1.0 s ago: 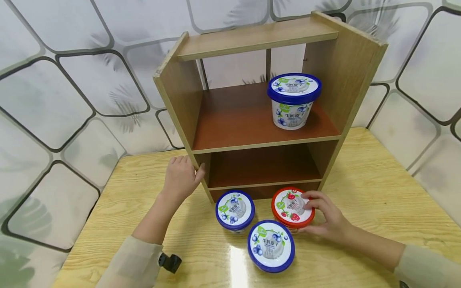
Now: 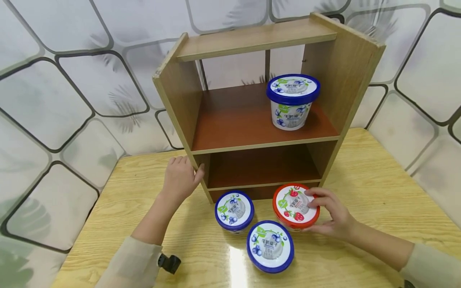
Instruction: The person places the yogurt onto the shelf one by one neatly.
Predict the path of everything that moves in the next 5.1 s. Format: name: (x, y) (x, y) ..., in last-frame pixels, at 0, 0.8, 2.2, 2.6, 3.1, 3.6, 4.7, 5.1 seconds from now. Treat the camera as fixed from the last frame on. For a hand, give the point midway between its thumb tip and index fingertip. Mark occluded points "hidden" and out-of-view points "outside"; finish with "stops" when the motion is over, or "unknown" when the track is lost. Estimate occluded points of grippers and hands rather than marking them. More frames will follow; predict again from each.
red-lidded strawberry yogurt tub: (296, 207) (297, 199) (262, 171) (252, 162) (245, 135) (235, 123) (225, 115) (225, 112)
right hand: (307, 218) (309, 210) (277, 183) (267, 170) (255, 141) (241, 124) (228, 116) (227, 110)

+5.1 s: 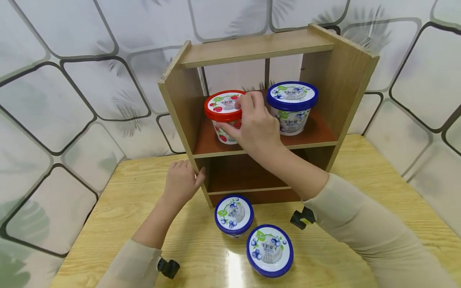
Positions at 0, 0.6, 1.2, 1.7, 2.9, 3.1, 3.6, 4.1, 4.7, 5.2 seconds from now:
right hand: (228, 115) (227, 113) (230, 112) (236, 116) (251, 167) (255, 178) (265, 209) (278, 235) (286, 269) (283, 273)

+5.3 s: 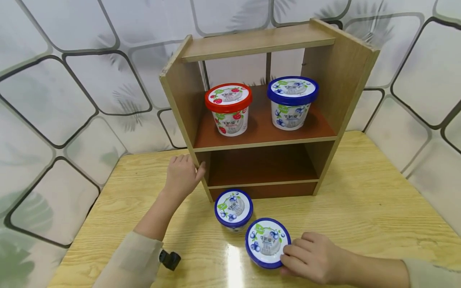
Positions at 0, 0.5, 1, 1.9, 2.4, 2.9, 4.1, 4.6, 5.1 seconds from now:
blue-lidded blueberry yogurt tub: (268, 243) (267, 240) (267, 233) (267, 232) (268, 230) (270, 225) (287, 181) (289, 175) (290, 167)
right hand: (281, 265) (282, 255) (280, 246) (280, 249) (280, 247) (283, 240) (302, 192) (302, 183) (302, 176)

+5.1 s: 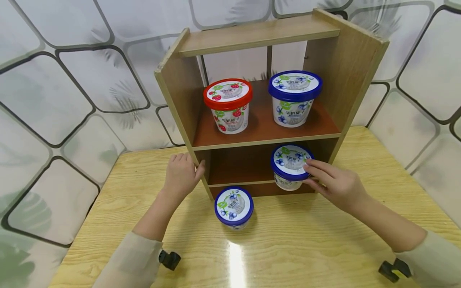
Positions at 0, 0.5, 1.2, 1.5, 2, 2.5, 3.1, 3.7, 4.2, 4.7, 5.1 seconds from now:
right hand: (305, 175) (305, 169) (306, 164) (307, 163) (307, 170) (305, 178) (286, 191) (266, 207) (254, 214) (247, 215) (246, 217)

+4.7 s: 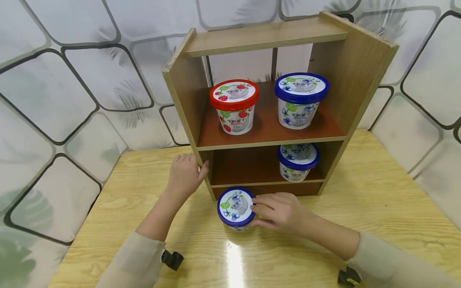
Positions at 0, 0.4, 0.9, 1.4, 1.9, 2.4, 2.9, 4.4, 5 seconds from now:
blue-lidded blueberry yogurt tub: (236, 208) (236, 209) (236, 208) (236, 208) (236, 208) (238, 206) (240, 200) (246, 174) (241, 169)
right hand: (251, 216) (249, 218) (245, 220) (244, 220) (245, 220) (247, 217) (248, 211) (250, 184) (244, 178)

